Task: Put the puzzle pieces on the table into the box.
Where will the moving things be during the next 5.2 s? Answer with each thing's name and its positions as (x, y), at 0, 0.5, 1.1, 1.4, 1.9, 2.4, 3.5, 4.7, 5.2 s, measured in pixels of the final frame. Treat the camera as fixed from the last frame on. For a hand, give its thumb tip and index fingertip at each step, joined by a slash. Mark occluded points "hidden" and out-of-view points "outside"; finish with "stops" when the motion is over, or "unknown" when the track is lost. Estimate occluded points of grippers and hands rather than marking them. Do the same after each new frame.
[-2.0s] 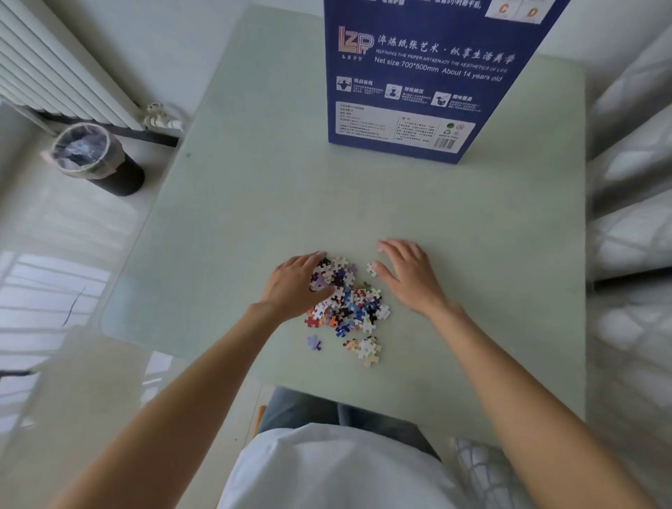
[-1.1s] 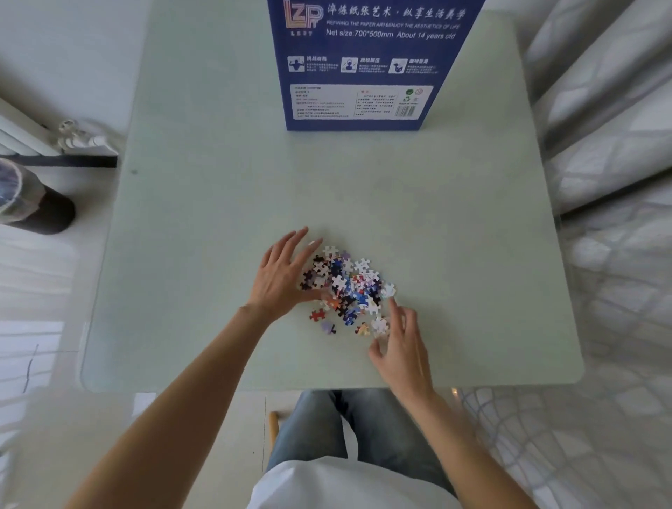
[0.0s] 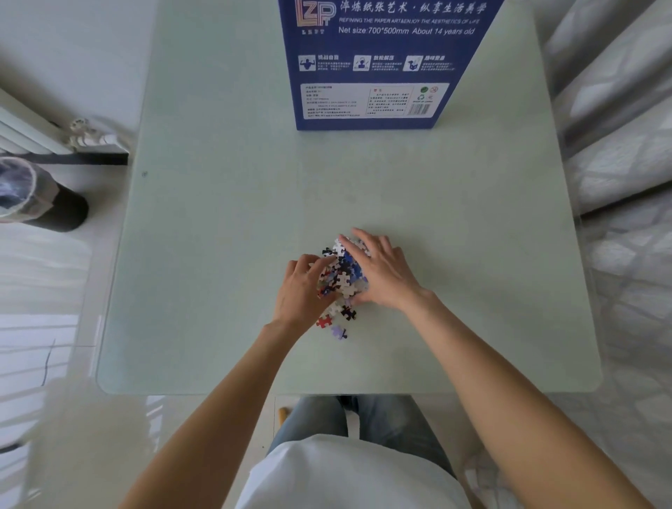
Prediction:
bunch of colorful puzzle pieces: (342, 279) (342, 275) (351, 276) (356, 266) (365, 265) (369, 245) outside (359, 284) (348, 288)
left hand: (339, 289)/(333, 253) (345, 286)/(336, 246) (348, 274)/(347, 244) (359, 264)/(357, 238) (358, 259)/(357, 242) (352, 236)/(348, 232) outside (357, 107)/(364, 86) (346, 330)/(316, 257)
right hand: (345, 302)/(342, 232) (352, 282)/(349, 247) (347, 281)/(359, 253) (352, 272)/(361, 253) (371, 264)/(376, 250) (394, 245)/(394, 233) outside (409, 154)/(394, 136) (369, 284)/(373, 245)

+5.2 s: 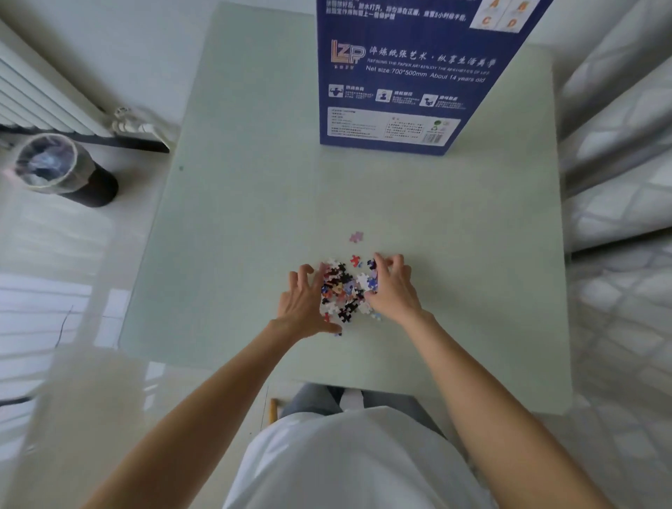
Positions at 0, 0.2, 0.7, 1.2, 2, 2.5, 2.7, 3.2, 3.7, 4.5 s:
bunch of colorful puzzle pieces: (348, 291) (349, 295) (342, 281) (341, 277) (342, 278) (349, 271) (376, 186) outside outside (344, 266)
left hand: (341, 328)/(323, 260) (341, 337)/(333, 267) (337, 288)/(333, 254) (340, 292)/(336, 255) (334, 274)/(335, 262) (331, 252)/(326, 247) (354, 160)/(349, 152) outside outside (359, 114)/(365, 108)
right hand: (367, 290)/(375, 255) (372, 317)/(371, 267) (364, 295)/(356, 254) (354, 297)/(344, 239) (350, 283)/(354, 264) (379, 270)/(380, 265) (398, 223)/(404, 220) outside outside (381, 102)/(387, 97)

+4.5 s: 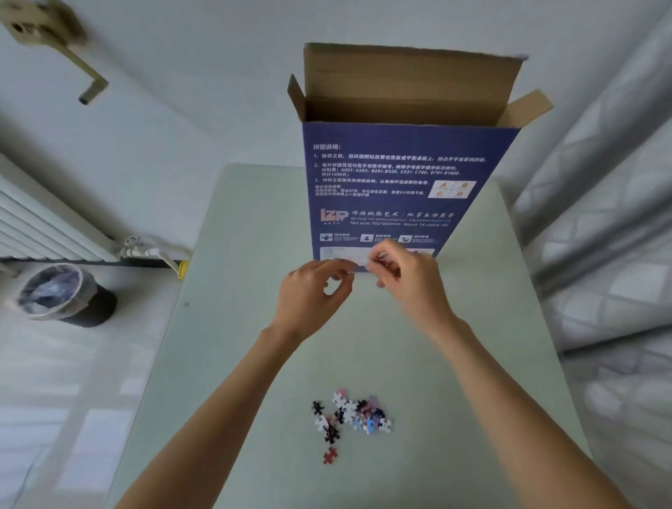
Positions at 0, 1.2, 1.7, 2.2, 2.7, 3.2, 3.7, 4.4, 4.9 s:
bunch of colorful puzzle pieces: (349, 418) (343, 411) (344, 411) (345, 411) (383, 311) (410, 66) (345, 409) (344, 422) (337, 433)
left hand: (349, 273)/(353, 265) (338, 425)/(338, 397) (339, 415)/(338, 397) (325, 419)/(327, 401) (317, 321)/(328, 317) (377, 77)/(388, 73) (375, 96)/(382, 97) (343, 431)/(337, 370) (334, 438)/(338, 408)
right hand: (367, 262)/(371, 258) (345, 429)/(346, 392) (345, 423)/(345, 401) (358, 421)/(366, 413) (379, 331)/(386, 318) (413, 79)/(423, 67) (409, 93)/(398, 88) (366, 428)/(366, 400) (353, 429)/(349, 406)

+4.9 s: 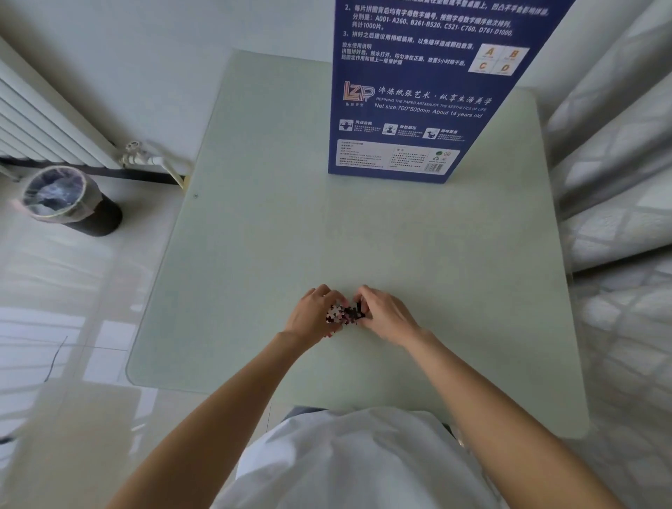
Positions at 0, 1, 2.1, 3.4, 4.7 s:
bunch of colorful puzzle pieces: (345, 314) (341, 313) (339, 328) (343, 330) (356, 304)
left hand: (340, 325)/(346, 300) (320, 325)/(332, 316) (334, 336)/(329, 320) (337, 333)/(339, 324) (316, 317)/(320, 314)
right hand: (359, 319)/(357, 299) (363, 304)/(356, 299) (351, 320)/(349, 310) (356, 322)/(360, 316) (359, 306)/(362, 295)

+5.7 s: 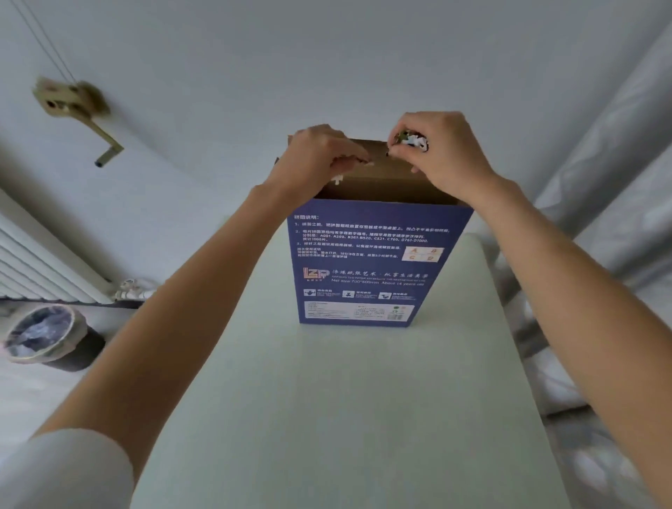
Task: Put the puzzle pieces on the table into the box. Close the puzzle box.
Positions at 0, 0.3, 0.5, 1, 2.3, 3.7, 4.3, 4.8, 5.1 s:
bunch of colorful puzzle pieces: (410, 141) (395, 171) hidden hidden hidden hidden hidden hidden hidden
left hand: (355, 163)/(363, 159) (349, 188)/(350, 179) (352, 183)/(351, 184) (356, 201)/(365, 197) (300, 187)/(298, 182) (348, 216)/(339, 177) (355, 207)/(368, 185) (344, 210)/(353, 175) (318, 248)/(285, 217)
right hand: (391, 148)/(390, 148) (381, 174)/(378, 173) (376, 174)/(370, 181) (383, 178)/(368, 182) (454, 199)/(463, 133) (429, 218)/(423, 183) (431, 219)/(434, 197) (442, 233)/(470, 197) (416, 277)/(443, 252)

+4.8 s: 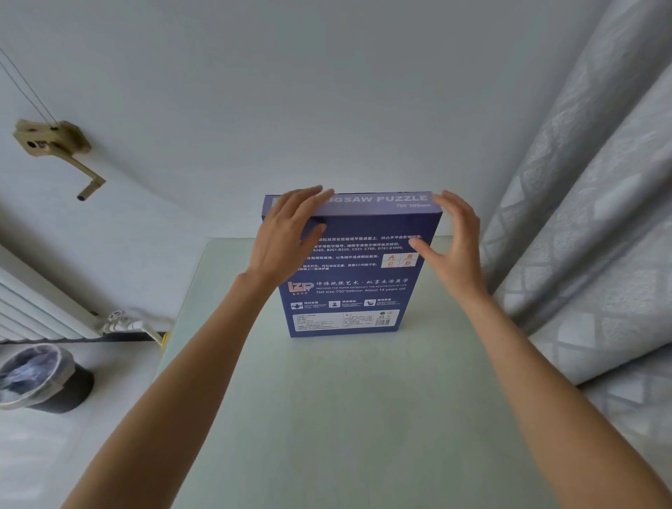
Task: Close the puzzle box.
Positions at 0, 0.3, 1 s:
blue jigsaw puzzle box: (349, 267) (349, 263) (353, 343)
left hand: (319, 221)/(325, 189) (299, 259)/(266, 233) (295, 313)/(279, 302)
right hand: (412, 235)/(434, 201) (396, 280)/(419, 254) (408, 317)/(422, 309)

